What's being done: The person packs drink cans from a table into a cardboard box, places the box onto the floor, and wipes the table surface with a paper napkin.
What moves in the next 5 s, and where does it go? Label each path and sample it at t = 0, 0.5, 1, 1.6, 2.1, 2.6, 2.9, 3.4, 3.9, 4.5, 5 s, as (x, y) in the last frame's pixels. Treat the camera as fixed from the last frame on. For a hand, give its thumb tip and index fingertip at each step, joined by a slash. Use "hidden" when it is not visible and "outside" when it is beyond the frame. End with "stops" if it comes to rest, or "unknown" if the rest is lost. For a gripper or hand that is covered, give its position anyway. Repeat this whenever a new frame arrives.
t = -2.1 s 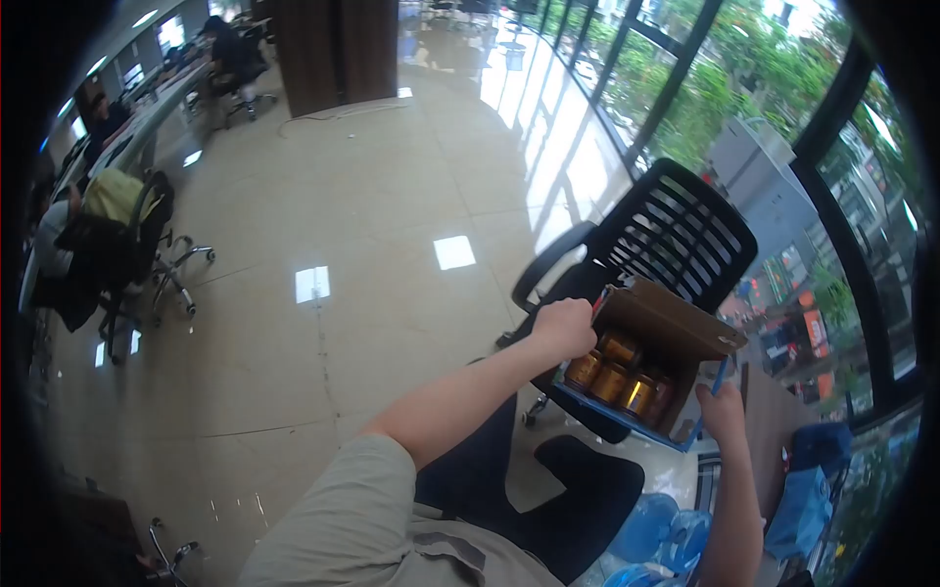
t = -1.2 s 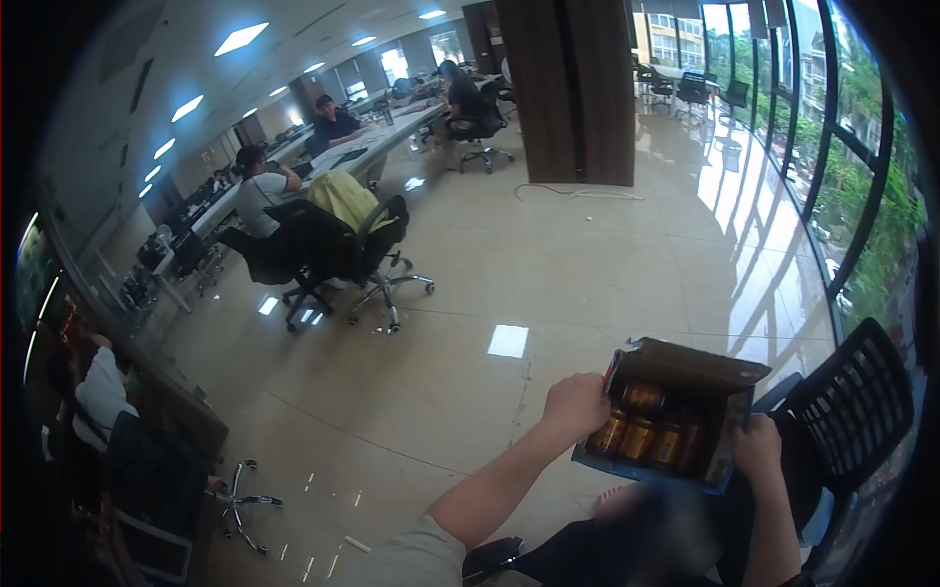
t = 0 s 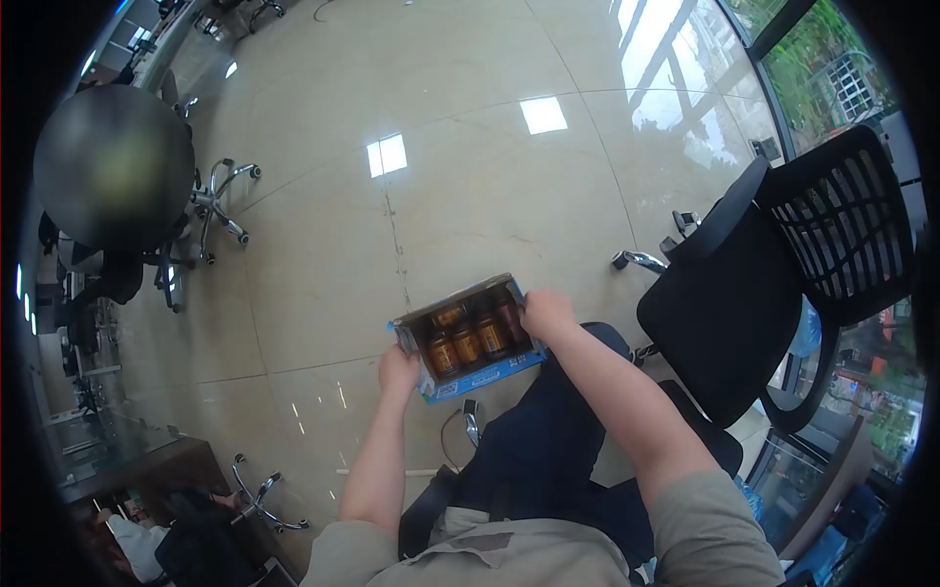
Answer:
white paper napkin: hidden hidden hidden hidden (767, 581) (767, 581) (767, 581) (767, 581) (767, 581) (767, 581) outside
left hand: (415, 354)/(409, 350) (418, 360)/(413, 359) (417, 355)/(413, 355) (431, 385)/(426, 391) (447, 393)/(435, 387) (450, 405)/(436, 391) (451, 414)/(445, 400) (476, 428)/(465, 422) (643, 448)/(642, 443) outside outside
right hand: (520, 310)/(532, 312) (514, 314)/(527, 309) (523, 333)/(537, 324) (580, 354)/(601, 339) (635, 414)/(654, 383) (685, 438)/(700, 419) (707, 455)/(719, 441) (723, 450)/(724, 443) (734, 476)/(736, 469) outside outside

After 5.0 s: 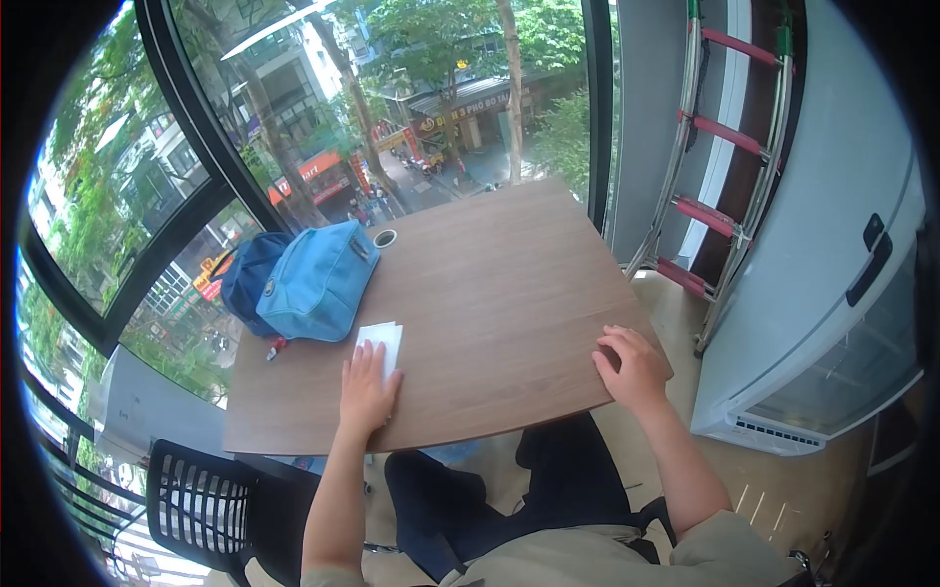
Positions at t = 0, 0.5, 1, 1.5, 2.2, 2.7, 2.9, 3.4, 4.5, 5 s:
white paper napkin: (376, 360) (528, 341) (533, 359) (547, 358) (566, 274) (423, 307) (404, 308) (403, 275) (526, 210) (558, 241)
left hand: (397, 374)/(378, 344) (556, 362)/(537, 323) (488, 341)/(498, 324) (430, 368)/(419, 344) (388, 355)/(368, 328) (385, 344)/(368, 323) stops
right hand: (599, 357)/(604, 346) (600, 348)/(602, 336) (549, 345)/(558, 313) (503, 366)/(528, 312) (527, 273)/(548, 238) (384, 320)/(399, 277) (367, 317)/(380, 280) (375, 272)/(385, 247) (497, 206)/(512, 185) unknown

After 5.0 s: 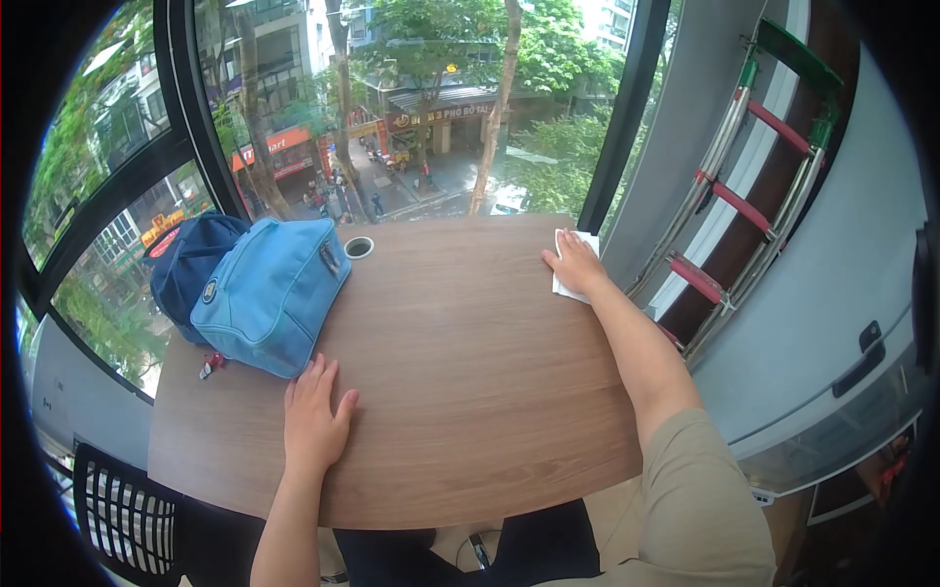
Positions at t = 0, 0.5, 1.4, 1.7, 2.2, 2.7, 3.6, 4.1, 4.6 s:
white paper napkin: (569, 291) (613, 351) (603, 335) (577, 280) (557, 238) (568, 255) hidden hidden (600, 377)

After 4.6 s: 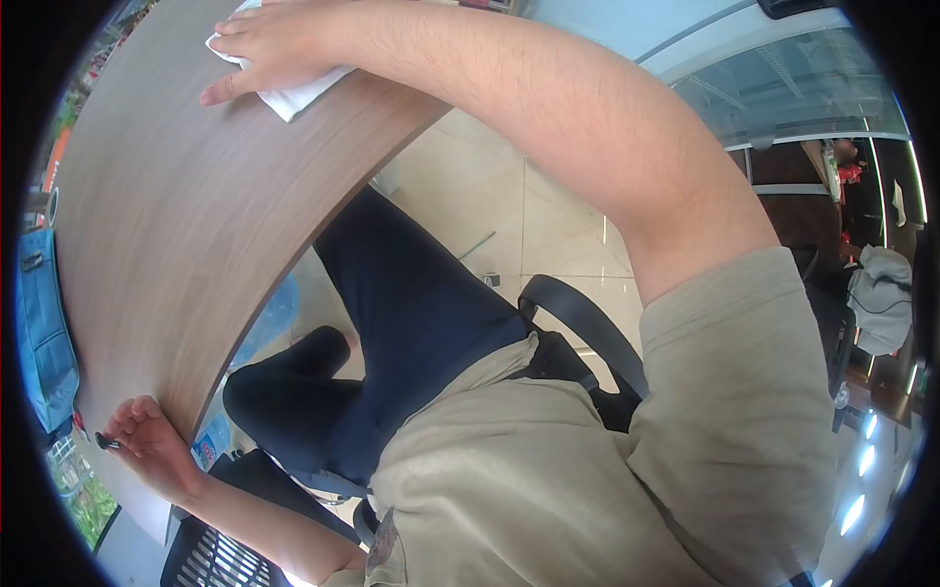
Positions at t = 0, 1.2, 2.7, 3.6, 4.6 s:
white paper napkin: (282, 66) (283, 63) hidden (232, 32) (217, 85)
small black device: (107, 442) (106, 432) (139, 416) hidden hidden
left hand: (110, 448)/(114, 433) (107, 439)/(112, 428) (133, 418)/(137, 415) unknown

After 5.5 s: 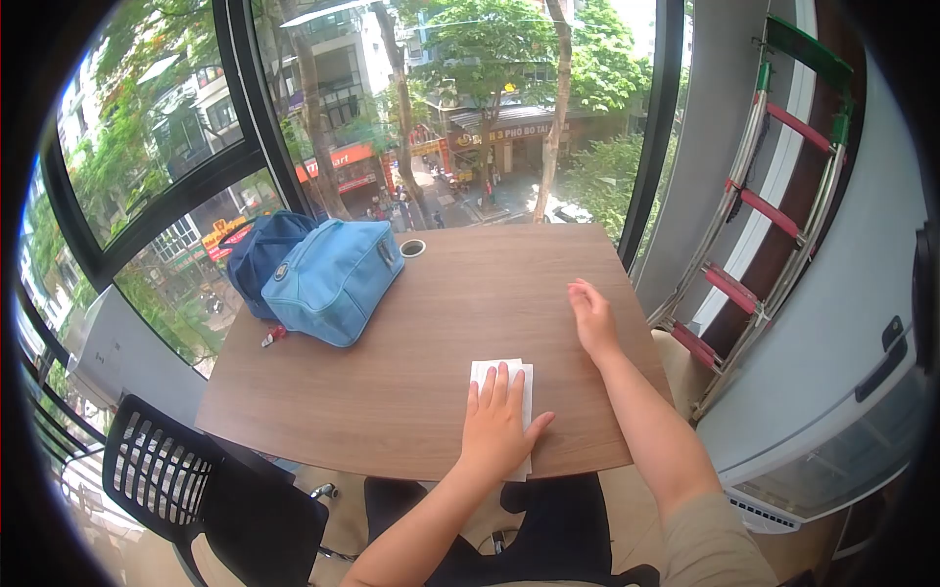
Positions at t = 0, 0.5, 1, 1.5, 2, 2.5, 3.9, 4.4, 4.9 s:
white paper napkin: (501, 414) (389, 412) (319, 396) stops
left hand: (545, 414)/(514, 372) (414, 408)/(392, 367) (344, 394)/(323, 356) (354, 386)/(335, 352) (359, 390)/(338, 354) (328, 388)/(326, 363) (321, 394)/(325, 384) stops
right hand: (568, 292)/(565, 289) (568, 294)/(559, 295) (565, 290)/(553, 303) (566, 290)/(552, 305) (563, 291)/(550, 307) (564, 291)/(550, 308) (555, 317)/(553, 315) (548, 326)/(548, 320) (541, 329)/(549, 306)

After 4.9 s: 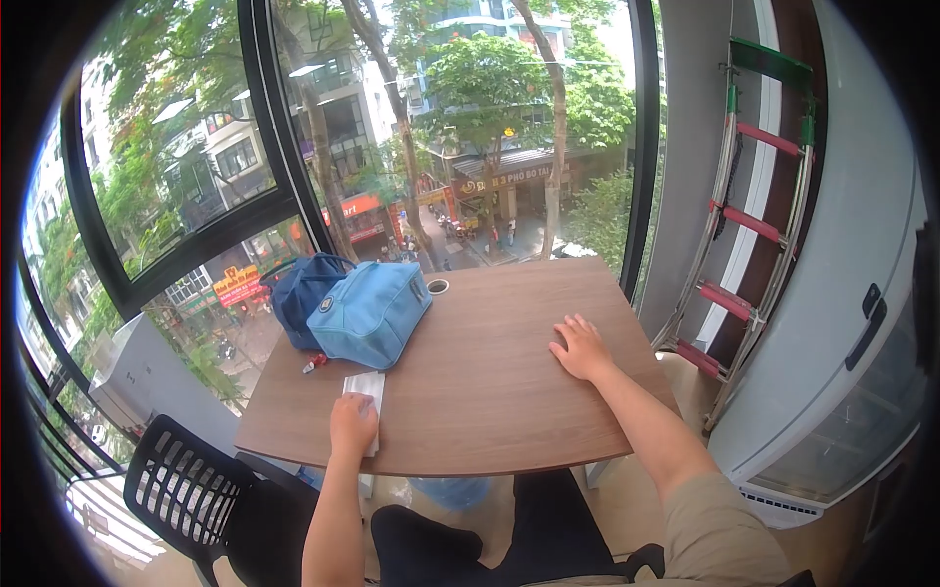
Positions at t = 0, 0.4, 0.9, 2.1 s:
left hand: (368, 409)/(369, 402) (406, 446)/(404, 435) (434, 427)/(425, 404) (481, 314)/(471, 302)

